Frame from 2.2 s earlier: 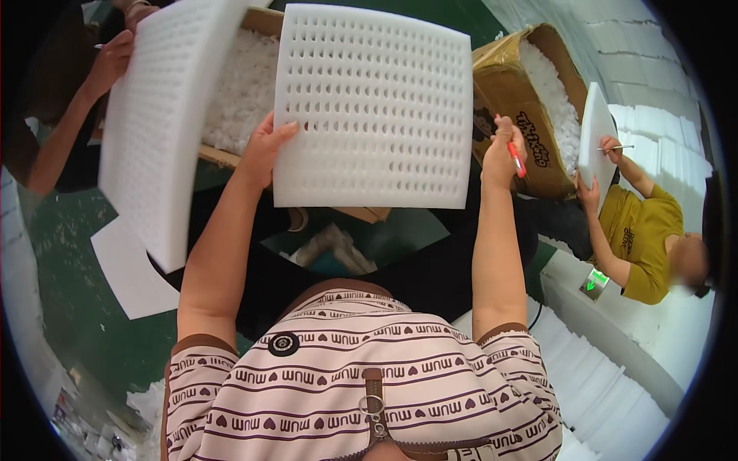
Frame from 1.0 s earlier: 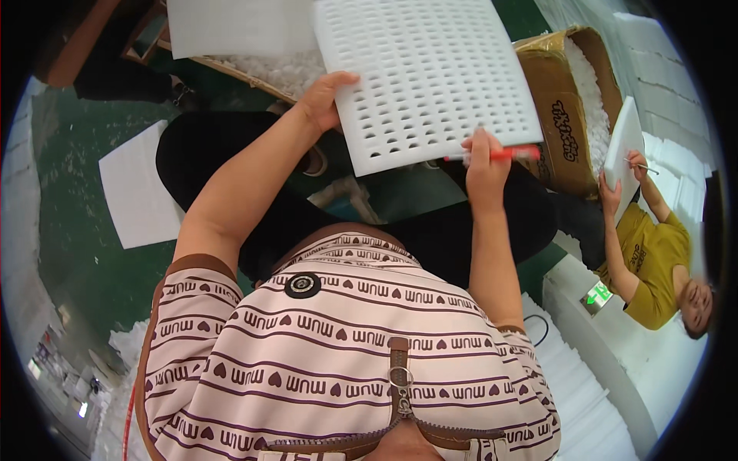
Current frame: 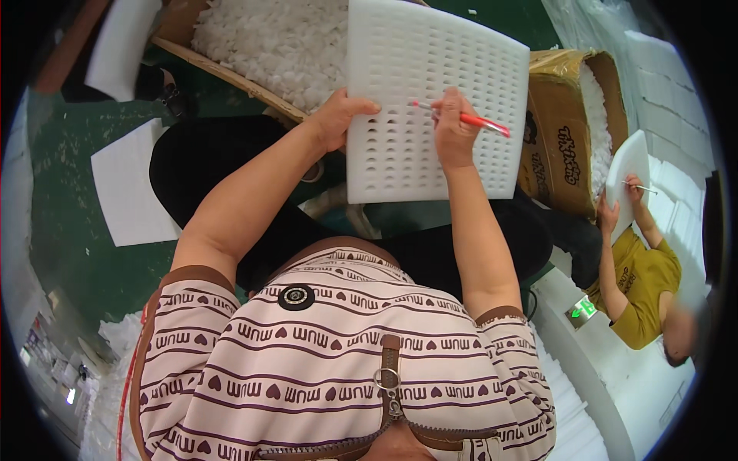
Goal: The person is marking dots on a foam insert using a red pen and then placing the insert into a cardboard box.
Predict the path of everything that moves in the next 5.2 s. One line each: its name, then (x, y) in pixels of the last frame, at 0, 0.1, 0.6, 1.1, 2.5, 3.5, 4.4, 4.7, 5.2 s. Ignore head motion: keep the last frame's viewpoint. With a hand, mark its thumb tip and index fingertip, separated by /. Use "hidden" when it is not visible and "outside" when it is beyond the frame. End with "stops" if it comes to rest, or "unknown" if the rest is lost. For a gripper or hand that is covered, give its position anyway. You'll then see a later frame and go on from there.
white perforated foam insert: (436, 101) (436, 99) (436, 101) (438, 104) (451, 123) (439, 119) (453, 123) stops
red pen: (464, 118) (470, 114) (471, 107) (471, 93) (448, 98) (464, 102) (428, 105) stops
left hand: (375, 108)/(387, 97) (375, 110)/(387, 99) (375, 114)/(387, 97) (377, 113)/(388, 100) (384, 110)/(394, 94) (375, 104)/(389, 89) (353, 89)/(372, 74) (356, 92)/(377, 76) (355, 92)/(380, 73)
right hand: (438, 87)/(434, 107) (449, 90)/(441, 106) (450, 83)/(440, 96) (453, 69)/(441, 84) (427, 72)/(425, 82) (456, 75)/(438, 88) (410, 82)/(408, 97) stops

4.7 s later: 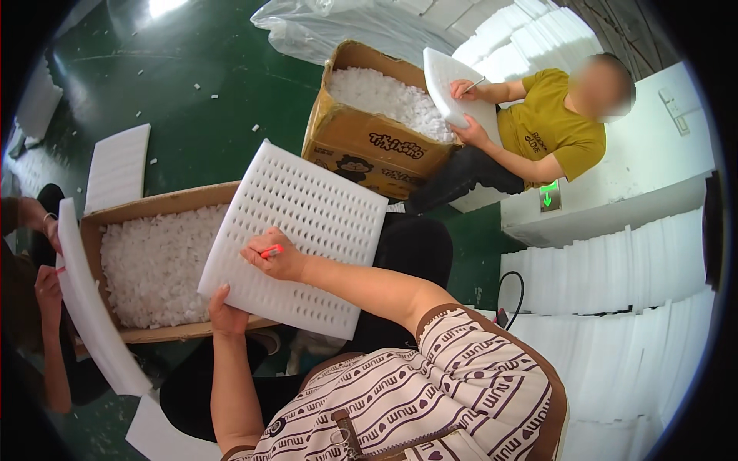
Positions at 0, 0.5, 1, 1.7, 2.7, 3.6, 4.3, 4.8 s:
white perforated foam insert: (297, 240) (297, 240) (290, 241) (297, 243) (279, 219) (270, 207) stops
red pen: (269, 252) (269, 251) (273, 249) (251, 261) (256, 276) (289, 244) (277, 244) (282, 255)
left hand: (226, 289)/(229, 264) (225, 291)/(228, 261) (230, 297)/(231, 270) (229, 298)/(232, 273) (237, 285)/(236, 272) (253, 266)/(256, 256) (245, 260)/(254, 255) (241, 257)/(255, 251)
right hand: (245, 252)/(255, 261) (243, 251)/(253, 261) (250, 258)/(252, 260) (237, 255)/(246, 262) (241, 269)/(254, 276) (261, 252)/(262, 254) (250, 247)/(260, 256) (251, 252)/(260, 261)

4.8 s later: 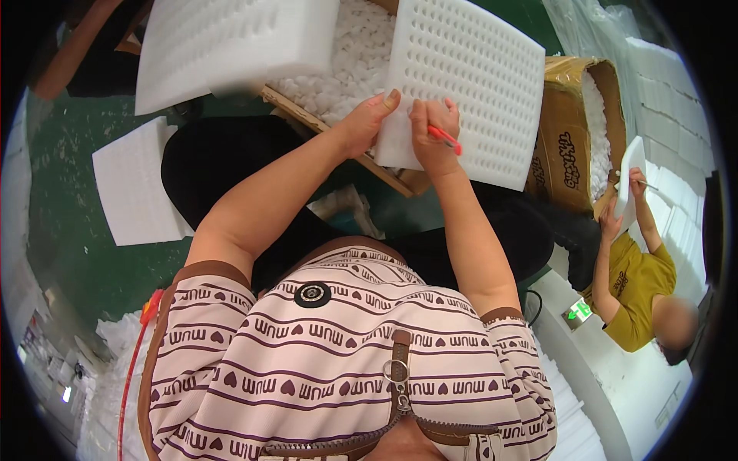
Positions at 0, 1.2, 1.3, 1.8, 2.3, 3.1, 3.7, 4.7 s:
red pen: (442, 137) (440, 147) (421, 151) (446, 150) (463, 149) (474, 148) (480, 149) (487, 152)
left hand: (399, 97)/(410, 105) (397, 93)/(412, 102) (397, 95)/(411, 102) (399, 94)/(410, 105) (395, 92)/(408, 97) (401, 105)/(405, 95) stops
right hand: (418, 105)/(414, 118) (424, 120)/(415, 132) (409, 118)/(404, 130) (433, 123)/(424, 136) (450, 124)/(440, 137) (451, 120)/(440, 129) (459, 122)/(449, 130) (468, 126)/(458, 136)

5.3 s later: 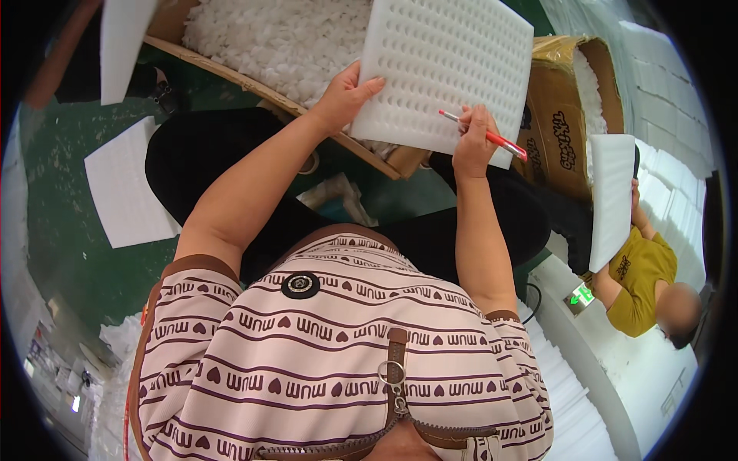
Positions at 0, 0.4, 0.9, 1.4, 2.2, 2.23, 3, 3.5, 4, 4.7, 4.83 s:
white perforated foam insert: (445, 71) (443, 71) (438, 72) (433, 63) (429, 61) (428, 61) (428, 57) (428, 58) (432, 61) (436, 64) (441, 66)
red pen: (485, 134) (492, 135) (484, 135) (456, 117) (503, 131) (501, 132) (489, 129) (479, 127) (469, 126) (462, 131) (441, 133)
left hand: (382, 84)/(386, 73) (379, 82)/(384, 70) (369, 74)/(374, 62) (362, 70)/(367, 58) (351, 66)/(357, 54) (350, 66)/(357, 54) (354, 64)/(360, 56) (360, 65)/(365, 57) unknown
right hand: (473, 110)/(459, 122) (473, 107)/(459, 119) (467, 106)/(456, 119) (452, 94)/(440, 109) (489, 107)/(471, 118) (487, 107)/(469, 119) (473, 105)/(458, 118) (461, 104)/(448, 120) (453, 102)/(441, 120) (436, 104)/(429, 120) (431, 105)/(426, 120)

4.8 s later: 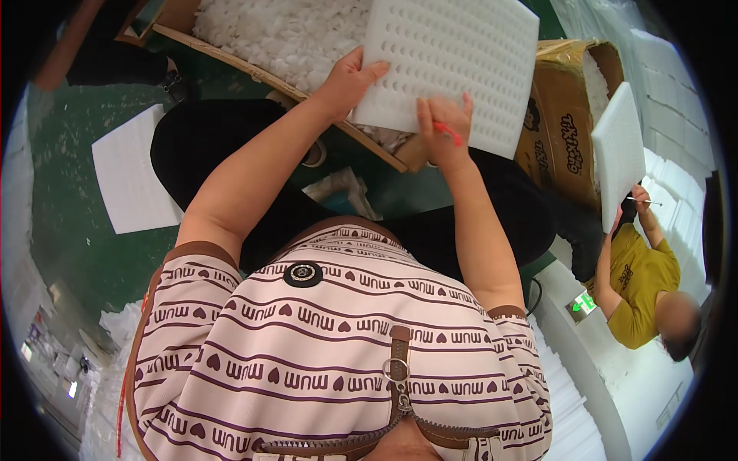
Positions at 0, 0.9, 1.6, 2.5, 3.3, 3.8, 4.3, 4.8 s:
white perforated foam insert: (450, 65) (452, 69) (453, 64) (460, 51) (463, 51) (461, 37) (465, 60) (460, 59)
red pen: (447, 131) (461, 135) (449, 136) (406, 134) (431, 112) (409, 107) (473, 108) (412, 105)
left hand: (380, 70)/(386, 59) (388, 75)/(392, 65) (392, 75)/(394, 64) (386, 83)/(387, 73) (388, 121)/(389, 106) (380, 84)/(386, 85) (399, 79)/(412, 81) (391, 90)/(402, 92)
right hand: (438, 103)/(433, 118) (440, 109)/(430, 123) (425, 107)/(418, 121) (385, 110)/(387, 111) (418, 95)/(410, 101) (389, 93)/(390, 91) (453, 85)/(438, 98) (397, 90)/(399, 98)

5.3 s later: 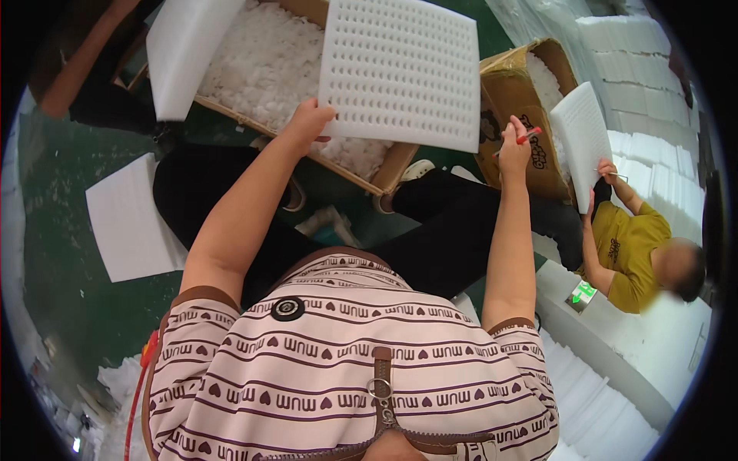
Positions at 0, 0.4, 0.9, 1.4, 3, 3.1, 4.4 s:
white perforated foam insert: (401, 71) (411, 56) (422, 52) (461, 79) (134, 229) (134, 229) (33, 192)
red pen: (521, 139) (497, 124) (493, 126) (552, 154) hidden hidden (495, 129)
left hand: (333, 111)/(338, 107) (327, 123)/(337, 104) (326, 91)/(331, 84) (337, 104)/(347, 83) (207, 208)/(186, 193) (212, 199)/(188, 182) (142, 199)/(121, 196)
right hand: (511, 125)/(505, 117) (489, 119)/(483, 112) (479, 125)/(473, 120) (534, 133)/(518, 118) (566, 193)/(570, 201) (569, 204)/(576, 212) (490, 106)/(483, 88)

